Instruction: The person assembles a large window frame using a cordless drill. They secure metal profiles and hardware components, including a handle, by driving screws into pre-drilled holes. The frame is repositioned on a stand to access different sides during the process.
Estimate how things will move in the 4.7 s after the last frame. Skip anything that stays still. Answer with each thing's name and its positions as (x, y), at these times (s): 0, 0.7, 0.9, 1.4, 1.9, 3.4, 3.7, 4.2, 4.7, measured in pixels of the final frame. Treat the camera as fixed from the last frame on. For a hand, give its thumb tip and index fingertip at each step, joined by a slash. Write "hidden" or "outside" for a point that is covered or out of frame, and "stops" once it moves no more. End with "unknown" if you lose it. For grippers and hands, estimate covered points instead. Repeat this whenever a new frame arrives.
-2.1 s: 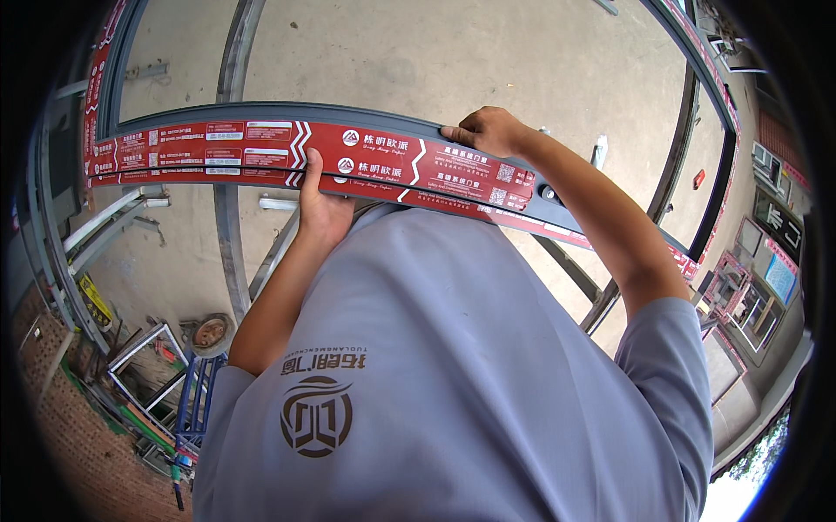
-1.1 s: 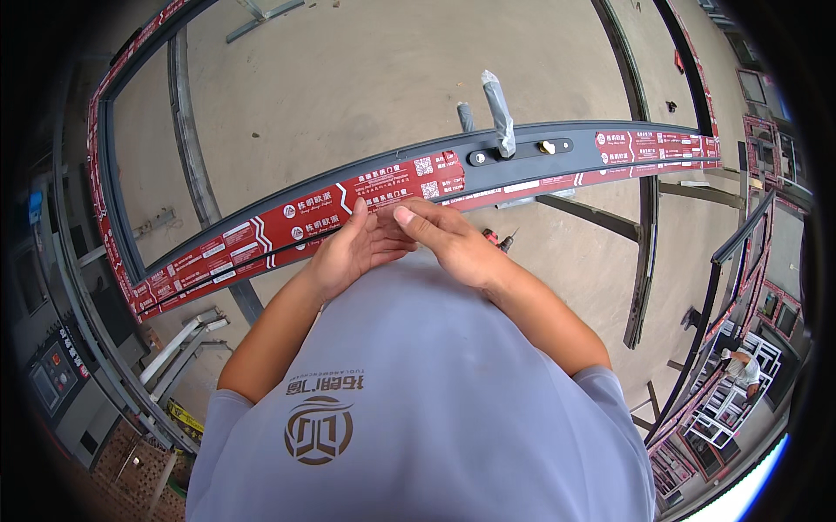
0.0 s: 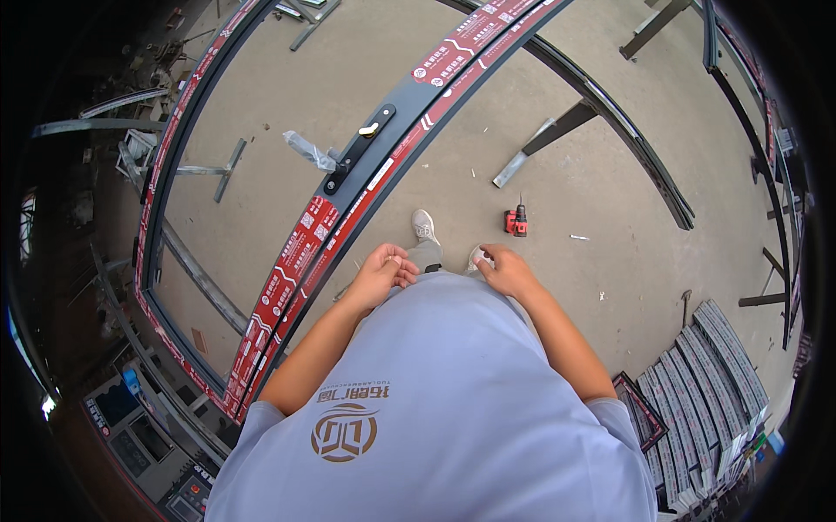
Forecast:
red and black cordless drill: (516, 221) (516, 221) (517, 220) (517, 230) (628, 330) (537, 282) (544, 269) stops
brass screw: hidden hidden hidden hidden hidden (445, 224) (464, 204) (470, 208) (473, 211)
left hand: (402, 259)/(410, 257) (390, 301)/(398, 304) (385, 314)/(388, 314) (390, 303)/(392, 299) (466, 230)/(468, 226) (436, 251)/(443, 250) (374, 264)/(383, 261) (343, 266)/(349, 254) (351, 269)/(347, 260)
right hand: (477, 260)/(484, 250) (517, 253)/(528, 252) (510, 240)/(525, 236) (511, 246)/(523, 236) (602, 357)/(636, 310) (522, 295)/(525, 285) (523, 278)/(531, 269) (527, 279)/(533, 271) (530, 283)/(535, 275)

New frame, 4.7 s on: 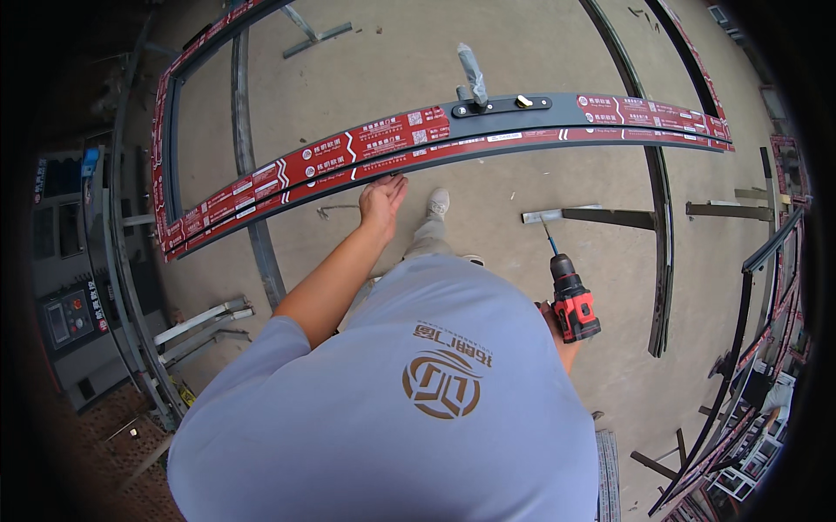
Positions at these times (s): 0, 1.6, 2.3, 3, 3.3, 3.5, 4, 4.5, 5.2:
red and black cordless drill: (571, 305) (560, 264) (503, 90) (472, 11) outside outside outside outside outside
gray window sash with red tape and handle: (434, 123) (424, 111) outside outside outside outside outside outside outside
brass screw: (542, 221) (555, 161) (373, 23) outside hidden hidden hidden hidden hidden
left hand: (391, 188)/(391, 178) (408, 94)/(390, 120) outside/(354, 16) outside outside unknown
right hand: (546, 309)/(552, 306) (529, 261)/(542, 259) (466, 109)/(471, 63) (428, 29)/outside outside outside outside outside outside

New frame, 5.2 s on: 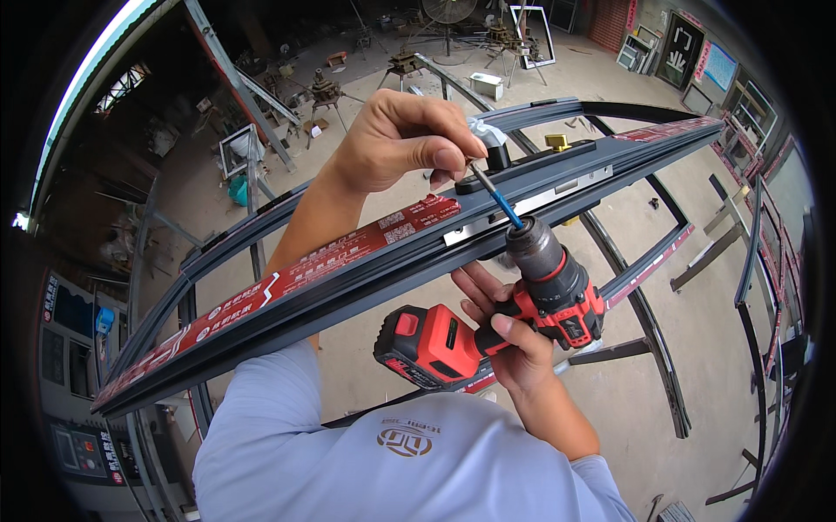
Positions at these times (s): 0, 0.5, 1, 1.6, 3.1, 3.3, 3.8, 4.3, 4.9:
red and black cordless drill: (529, 307) (602, 345) (614, 332) (639, 283) (589, 325) (609, 292) (635, 322) (658, 276) (676, 244)
brass screw: (465, 159) (430, 136) (452, 134) (479, 133) (464, 129) (468, 133) (478, 138) (486, 141) (498, 120)
left hand: (451, 158)/(475, 147) (407, 91)/(444, 86) (450, 105)/(470, 139) (465, 124)/(481, 156) (464, 131)/(477, 164) (465, 127)/(481, 165) (471, 128)/(484, 156) (476, 123)/(494, 157) (449, 88)/(526, 138)
right hand: (497, 324)/(499, 292) (573, 360)/(576, 324) (571, 367)/(592, 330) (613, 334)/(621, 285) (582, 334)/(588, 291) (589, 319)/(588, 284) (618, 332)/(614, 292) (625, 302)/(629, 276) (636, 278)/(641, 244)

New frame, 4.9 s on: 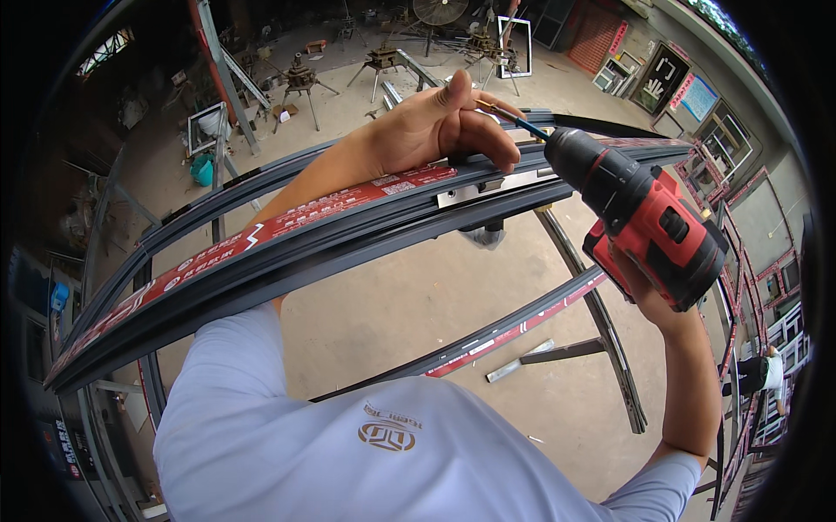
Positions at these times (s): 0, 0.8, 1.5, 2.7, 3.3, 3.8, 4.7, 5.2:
red and black cordless drill: (647, 228) (660, 197) (644, 248) (637, 252) (629, 256) (664, 301) (486, 427) (433, 426)
gray window sash with red tape and handle: (425, 191) (429, 195) (429, 194) (430, 194) (430, 192) (432, 191) (386, 225) (375, 212)
brass screw: (489, 107) (462, 192) (463, 197) (459, 200) (454, 200) (456, 243) stops
left hand: (459, 65)/(516, 123) (458, 55)/(532, 131) (483, 68)/(537, 139) (497, 78)/(538, 144) (495, 78)/(537, 144) (485, 77)/(533, 132) (414, 135)/(470, 124) (433, 149)/(471, 141)
right hand: (609, 258)/(615, 226) (658, 271)/(642, 216) (642, 304)/(641, 234) (620, 258)/(639, 222) (624, 256)/(627, 207) (646, 292)/(639, 246) (485, 439)/(491, 431) (434, 441)/(439, 438)

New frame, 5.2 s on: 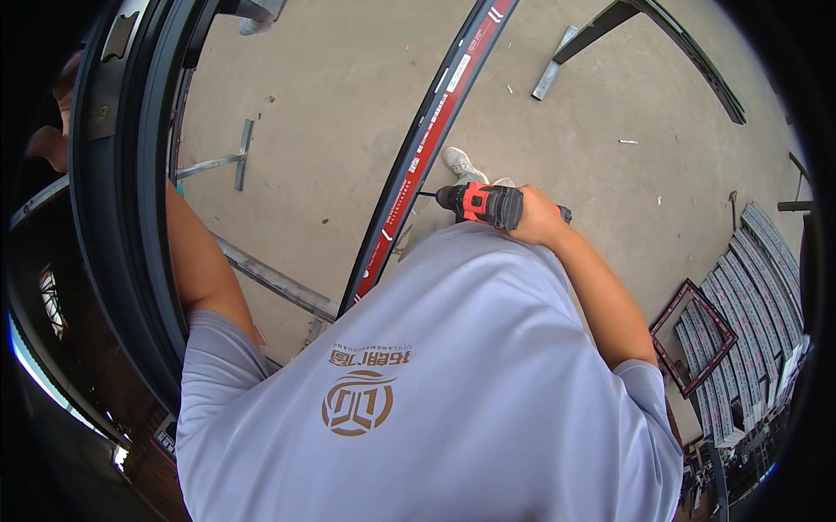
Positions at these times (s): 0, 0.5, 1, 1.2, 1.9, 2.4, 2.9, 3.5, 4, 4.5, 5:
red and black cordless drill: (486, 205) (496, 214) (542, 211) (610, 199) hidden hidden hidden hidden hidden hidden hidden
gray window sash with red tape and handle: (111, 163) (119, 158) (137, 151) (163, 134) (177, 95) (164, 107) (190, 91) (161, 111) (127, 133) (126, 133) (131, 141)
brass screw: hidden hidden (435, 190) (441, 163) hidden hidden (129, 22) hidden hidden hidden hidden
right hand: (499, 223)/(504, 215) (498, 230)/(506, 219) (542, 239)/(548, 222) (589, 229)/(593, 208) unknown

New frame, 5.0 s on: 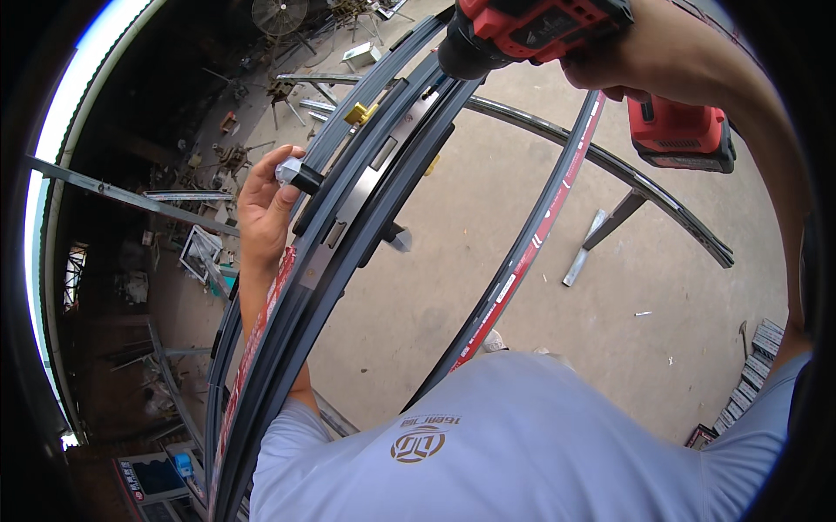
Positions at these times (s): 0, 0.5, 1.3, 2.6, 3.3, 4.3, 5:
red and black cordless drill: (575, 39) (584, 63) (579, 67) (599, 119) (426, 187) (404, 230) (436, 219)
gray window sash with red tape and handle: (295, 281) (310, 278) (307, 279) (322, 282) (385, 298) (392, 321) (405, 323)
brass screw: (427, 94) (435, 105) (434, 101) (446, 115) hidden hidden hidden
left hand: (293, 190)/(290, 148) (305, 194)/(301, 153) (299, 189)/(301, 151) (307, 192)/(305, 157) (301, 211)/(301, 196) (381, 433)/(377, 420) (401, 343)/(379, 349)
right hand: (579, 79)/(553, 38) (607, 115)/(577, 72) (593, 111)/(572, 72) (601, 153)/(592, 121) (401, 219)/(401, 198) (395, 250)/(397, 246) (419, 243)/(425, 242)

